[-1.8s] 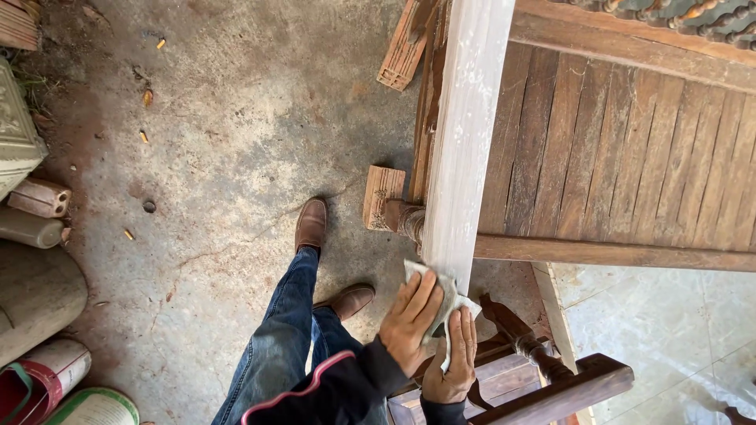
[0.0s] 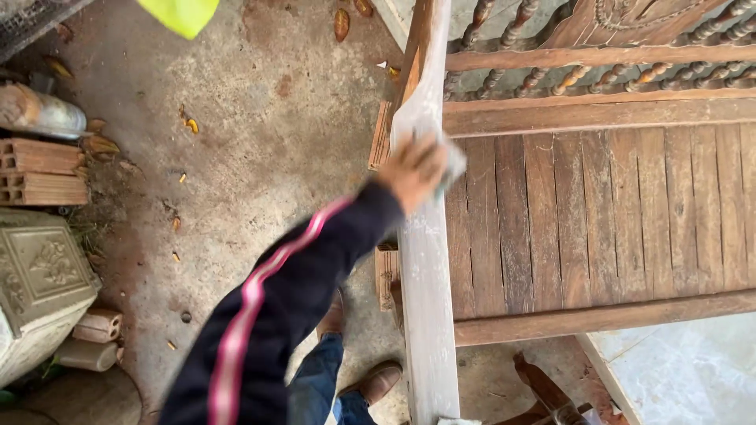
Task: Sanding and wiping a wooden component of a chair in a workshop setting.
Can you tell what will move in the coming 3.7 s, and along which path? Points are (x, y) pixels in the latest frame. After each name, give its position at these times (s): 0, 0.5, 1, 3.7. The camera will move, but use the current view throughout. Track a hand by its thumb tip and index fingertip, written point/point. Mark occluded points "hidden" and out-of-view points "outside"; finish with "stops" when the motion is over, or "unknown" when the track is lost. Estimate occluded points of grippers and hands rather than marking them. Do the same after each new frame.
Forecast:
folded gray-green sandpaper: (442, 163) (437, 319) (434, 417) (344, 196)
folded white sandpaper: hidden hidden outside (420, 422)
left hand: (433, 177)/(437, 164) (435, 313)/(444, 302) outside/(440, 405) (343, 230)/(350, 201)

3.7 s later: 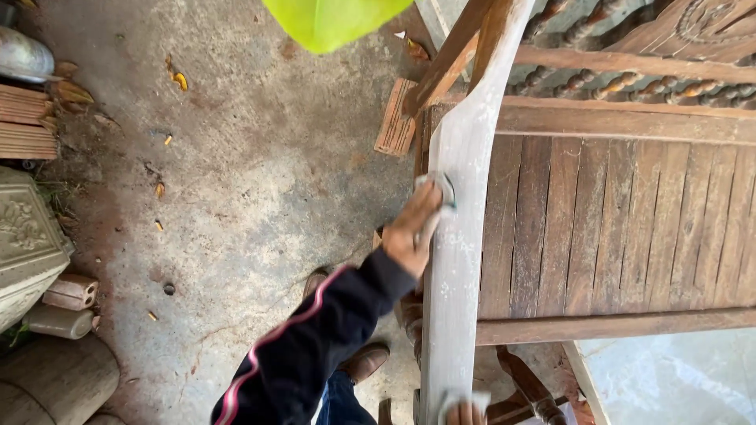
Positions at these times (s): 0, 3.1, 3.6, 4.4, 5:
folded gray-green sandpaper: (436, 197) hidden (427, 411) (443, 368) (454, 359)
folded white sandpaper: (463, 407) (501, 281) (476, 394) (510, 375) (525, 379)
right hand: (458, 414)/(457, 393) (498, 302)/(486, 264) (473, 403)/(465, 377) (506, 376)/(501, 354) (521, 388)/(516, 361)

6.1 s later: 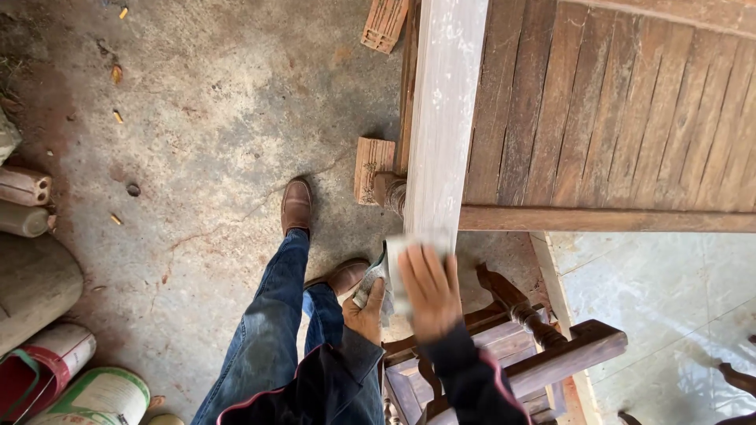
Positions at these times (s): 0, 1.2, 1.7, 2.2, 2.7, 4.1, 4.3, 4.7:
folded gray-green sandpaper: (376, 281) hidden hidden hidden (362, 242) (462, 186) (463, 180) (468, 168)
folded white sandpaper: (416, 269) (444, 102) (423, 180) outside (442, 285) (481, 154) (496, 174) (533, 52)
right hand: (413, 279)/(408, 254) (447, 140)/(429, 86) (427, 202)/(413, 152) (432, 75)/outside (440, 304)/(440, 277) (477, 166)/(480, 140) (495, 164)/(495, 139) (529, 59)/(529, 34)

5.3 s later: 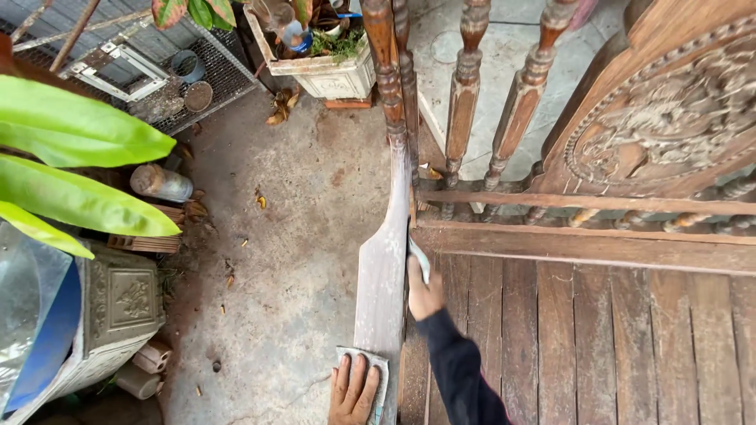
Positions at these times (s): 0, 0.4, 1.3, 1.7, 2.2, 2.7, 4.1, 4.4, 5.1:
folded gray-green sandpaper: (364, 378) (362, 371) (364, 370) (363, 371) (363, 367) (366, 355) (364, 342) (361, 337) (356, 338)
folded white sandpaper: (419, 259) (423, 224) (416, 249) (423, 194) (419, 223) (420, 324) (407, 354) (426, 229) (415, 276)
left hand: (376, 398)/(372, 368) (371, 389)/(371, 364) (377, 393)/(373, 365) (373, 396)/(371, 368) (370, 389)/(371, 362) (373, 376)/(375, 348) (377, 381)/(372, 331) (379, 379)/(370, 329) (373, 371)/(364, 326)
right hand: (413, 250)/(412, 229) (413, 218)/(412, 202) (406, 241)/(410, 216) (412, 206)/(412, 185) (412, 208)/(414, 183) (412, 310)/(414, 289) (404, 335)/(408, 305) (417, 242)/(415, 228) (409, 256)/(411, 238)

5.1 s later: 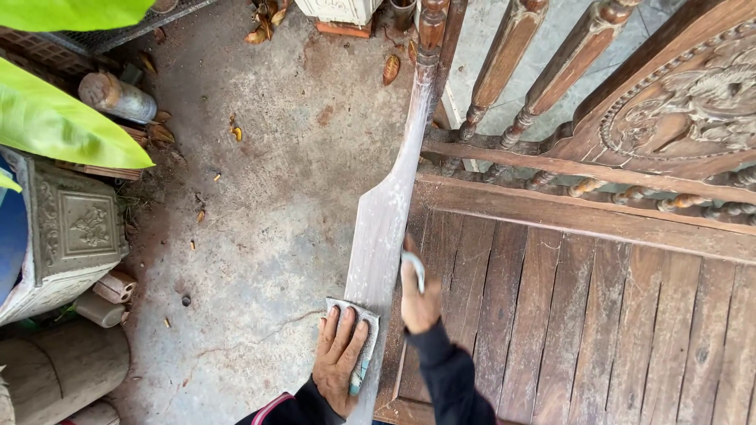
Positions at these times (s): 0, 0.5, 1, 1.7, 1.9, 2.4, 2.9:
folded gray-green sandpaper: (353, 333) (352, 334) (360, 335) (389, 368) (392, 372) (398, 390) (408, 392)
folded white sandpaper: (415, 268) (422, 218) (405, 310) (438, 320) outside outside outside
left hand: (370, 366)/(363, 321) (368, 368)/(361, 323) (371, 368)/(368, 321) (401, 395)/(398, 361) (398, 396)/(403, 367) (396, 412)/(412, 393) (409, 413)/(421, 387)
right hand: (410, 248)/(410, 228) (412, 224)/(407, 211) (401, 301)/(404, 277) (428, 334)/(425, 323) outside outside outside

